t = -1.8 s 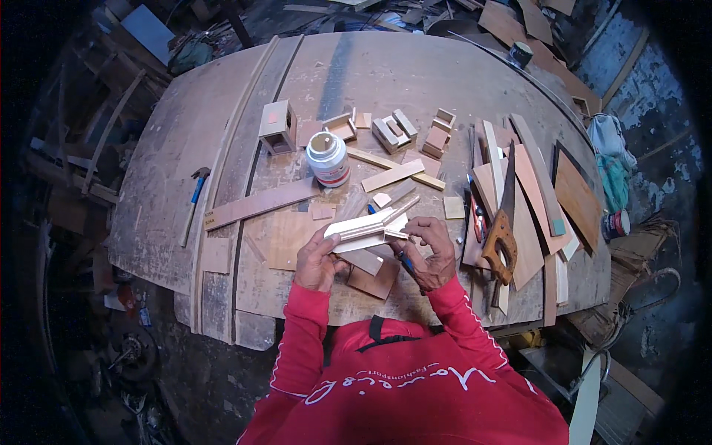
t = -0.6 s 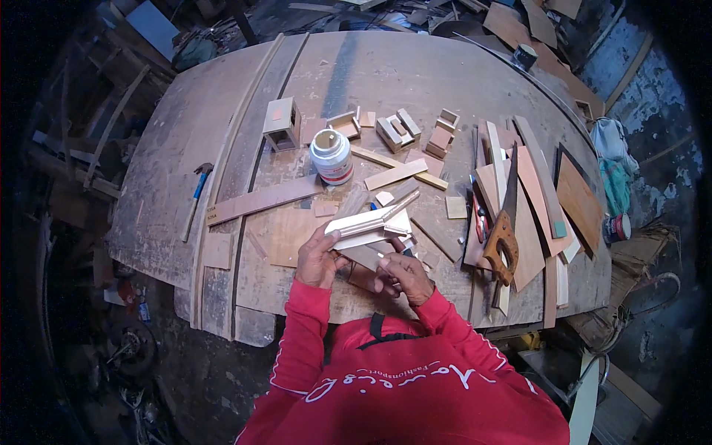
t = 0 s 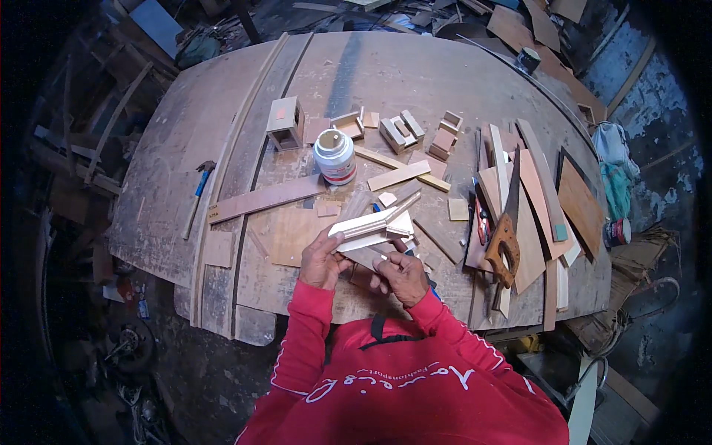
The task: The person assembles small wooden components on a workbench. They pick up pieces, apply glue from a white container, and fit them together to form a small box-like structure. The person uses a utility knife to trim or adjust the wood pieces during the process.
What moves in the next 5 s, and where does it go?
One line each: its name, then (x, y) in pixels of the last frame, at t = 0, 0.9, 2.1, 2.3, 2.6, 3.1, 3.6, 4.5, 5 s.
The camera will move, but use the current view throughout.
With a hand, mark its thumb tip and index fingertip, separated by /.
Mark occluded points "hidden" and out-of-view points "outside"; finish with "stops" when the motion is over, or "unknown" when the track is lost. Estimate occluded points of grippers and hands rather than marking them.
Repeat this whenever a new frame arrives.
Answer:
pale wooden box assembly: (369, 229) (365, 229) (357, 239) (355, 244) (346, 248) (322, 243) (314, 238) stops
blue and black utility knife: (414, 265) (404, 251) (415, 277) stops
short thin wooden strip: (404, 206) (396, 206) (386, 216) (383, 222) (397, 207) (407, 191) stops
left hand: (336, 234)/(343, 223) (329, 235)/(339, 225) (325, 245)/(332, 235) (324, 249)/(330, 238) (316, 254)/(323, 243) (296, 248)/(303, 240) (293, 238)/(299, 229) (301, 234)/(301, 227) (299, 250)/(290, 222)
right hand: (378, 262)/(373, 268) (392, 262)/(393, 262) (427, 222)/(433, 200) (402, 224)/(395, 205) (404, 218)/(405, 213) (381, 247)/(385, 231) (349, 233)/(353, 224) stops

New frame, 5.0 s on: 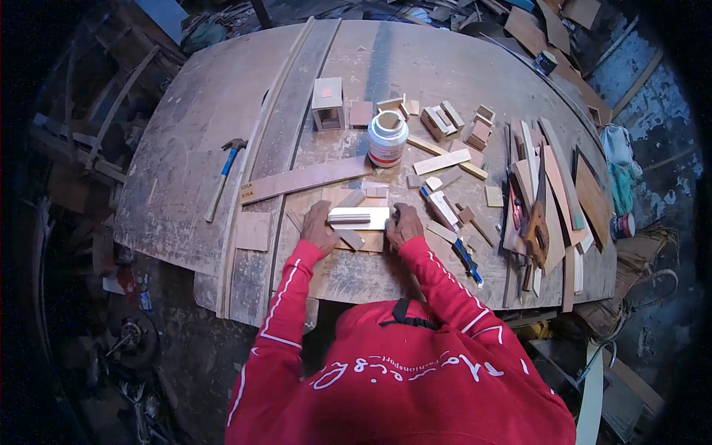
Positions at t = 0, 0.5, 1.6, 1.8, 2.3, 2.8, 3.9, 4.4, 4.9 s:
left hand: (339, 233)/(331, 204) (343, 241)/(342, 202) (341, 240)/(334, 189) (341, 240)/(335, 190) unknown
right hand: (392, 221)/(398, 206) (386, 229)/(392, 209) (385, 228)/(391, 207) (386, 227)/(391, 207) (412, 217)/(415, 215) (450, 241)/(452, 229) (465, 222)/(465, 214) (474, 206)/(477, 210) (482, 198)/(485, 186)

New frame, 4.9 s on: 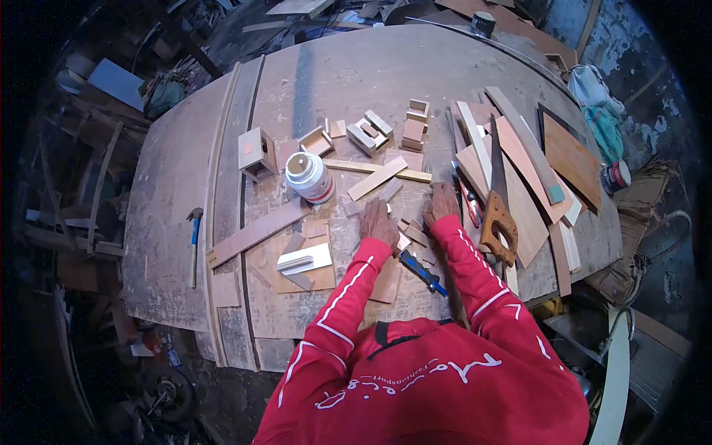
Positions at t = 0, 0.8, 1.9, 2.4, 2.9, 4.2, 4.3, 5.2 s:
pale flat wooden slat: (377, 178) (393, 190) (314, 260) (328, 258) (355, 261) (364, 266) stops
small square wooden piece: (377, 204) (377, 204) (377, 204) (377, 204) (377, 204) (368, 207) (360, 217) hidden
left hand: (392, 219)/(381, 203) (356, 265)/(351, 252) (321, 274)/(316, 277) (334, 276)/(328, 275) (354, 280)/(348, 275) (352, 241)/(342, 219) (355, 231)/(350, 212) (324, 206)/(317, 206)
right hand: (434, 200)/(434, 186) (412, 203)/(418, 193) (377, 310)/(375, 300) (384, 294)/(382, 288) (392, 299)/(394, 270) (374, 203)/(374, 203) (367, 212)/(364, 213) (306, 161)/(314, 156)

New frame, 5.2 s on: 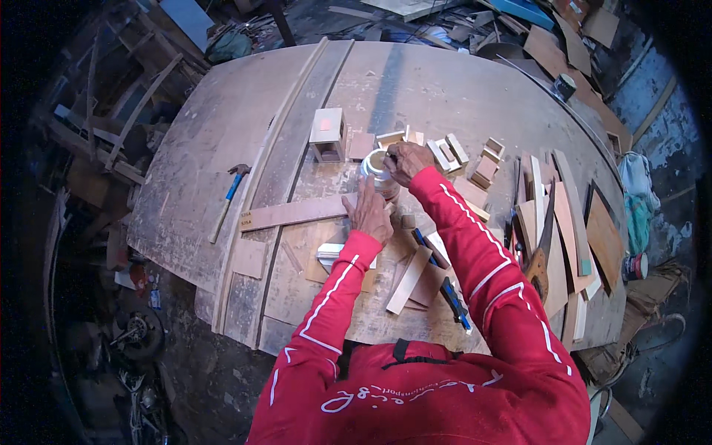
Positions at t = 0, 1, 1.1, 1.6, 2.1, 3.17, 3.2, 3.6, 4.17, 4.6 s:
small square wooden piece: hidden (392, 196) (396, 197) (415, 200) (427, 201) (429, 202) (429, 202) (418, 200) stops
wooden glue applicator stick: (388, 159) (444, 208) (442, 216) (465, 223) (466, 223) (458, 225) (459, 225) (456, 229) (449, 232) (462, 227)
left hand: (387, 210)/(381, 206) (391, 202)/(386, 193) (392, 205)/(390, 196) (402, 209)/(405, 205) (415, 211)/(416, 208) (419, 214)/(420, 209) (419, 214)/(419, 209) (405, 211)/(407, 208) (402, 213)/(404, 211) (403, 216)/(404, 214)
right hand: (386, 160)/(394, 158) (485, 228)/(483, 227) (479, 241)/(479, 238) (493, 257)/(493, 248) (487, 264)/(491, 253) (477, 263)/(481, 251) (476, 263)/(479, 252) (480, 268)/(481, 259) (480, 267)/(478, 258) (486, 264)/(484, 257)

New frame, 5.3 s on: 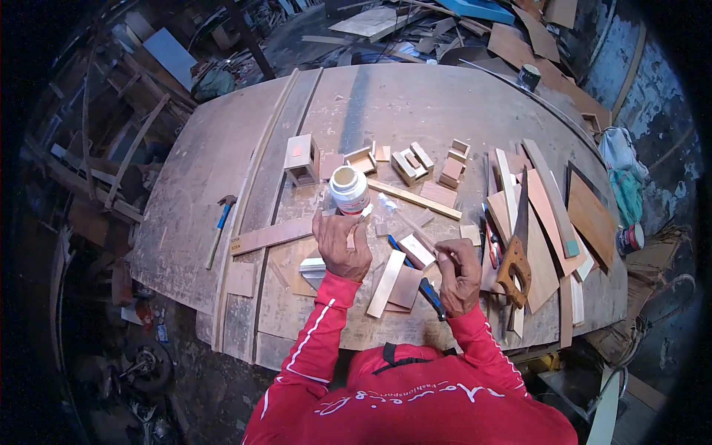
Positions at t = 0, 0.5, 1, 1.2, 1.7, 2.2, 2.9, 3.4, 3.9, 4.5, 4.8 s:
small square wooden piece: (366, 210) (367, 224) (349, 214) (353, 216) (365, 224) (370, 225) (360, 224) (364, 225) (361, 226) (337, 247) (324, 251)
wooden glue applicator stick: (409, 221) (413, 229) (406, 229) (402, 229) (403, 226) (400, 228) (398, 236) (402, 231) (395, 242) (394, 198) (367, 166)
left hand: (358, 224)/(356, 220) (356, 238)/(363, 228) (344, 221)/(342, 215) (342, 223)/(347, 220) (352, 230)/(361, 225) (356, 231)/(365, 229) (347, 230)/(358, 228) (351, 231)/(360, 230) (348, 231)/(358, 232) (336, 244)/(335, 242) (335, 257)/(331, 253)
right hand: (446, 254)/(442, 248) (459, 248)/(452, 239) (445, 257)/(439, 242) (435, 259)/(429, 245) (430, 253)/(425, 242) (430, 254)/(424, 243) (429, 259)/(421, 250) (432, 257)/(424, 246) (430, 261)/(421, 252) (421, 213)/(417, 208) (385, 162)/(385, 160)

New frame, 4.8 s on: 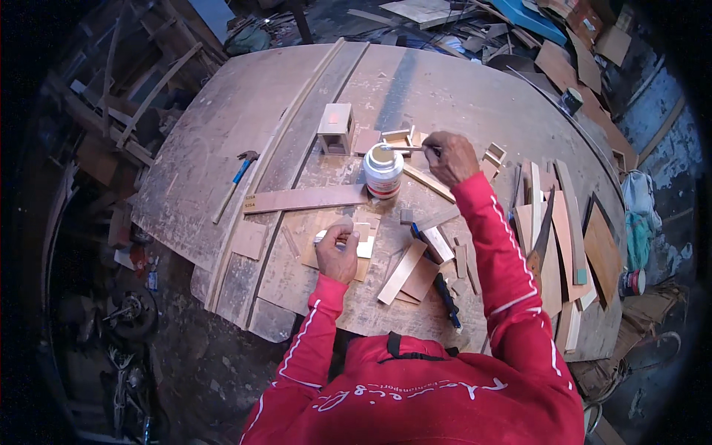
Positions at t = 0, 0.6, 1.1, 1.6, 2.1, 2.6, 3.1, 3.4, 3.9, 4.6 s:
small square wooden piece: (346, 226) (345, 237) (345, 242) (359, 243) (355, 246) (355, 244) (358, 242) (358, 242) (359, 241) (364, 241)
wooden glue applicator stick: (406, 148) (388, 149) (383, 138) (391, 151) stops
left hand: (356, 234)/(352, 229) (352, 240)/(348, 238) (352, 243)/(347, 243) (362, 244)/(358, 247) (338, 250)/(334, 242) (346, 253)/(345, 237) (345, 247)/(346, 239) (345, 247)/(346, 240) (345, 249)/(347, 236) (354, 247)/(354, 242)
right hand: (430, 148)/(429, 146) (400, 136)/(397, 134) (375, 149)/(382, 135) (369, 256)/(373, 245) (375, 252)/(379, 246) (372, 251)/(376, 245) (367, 251)/(372, 245) (365, 250)/(369, 246) (369, 250)/(370, 237) (372, 250)/(375, 246)

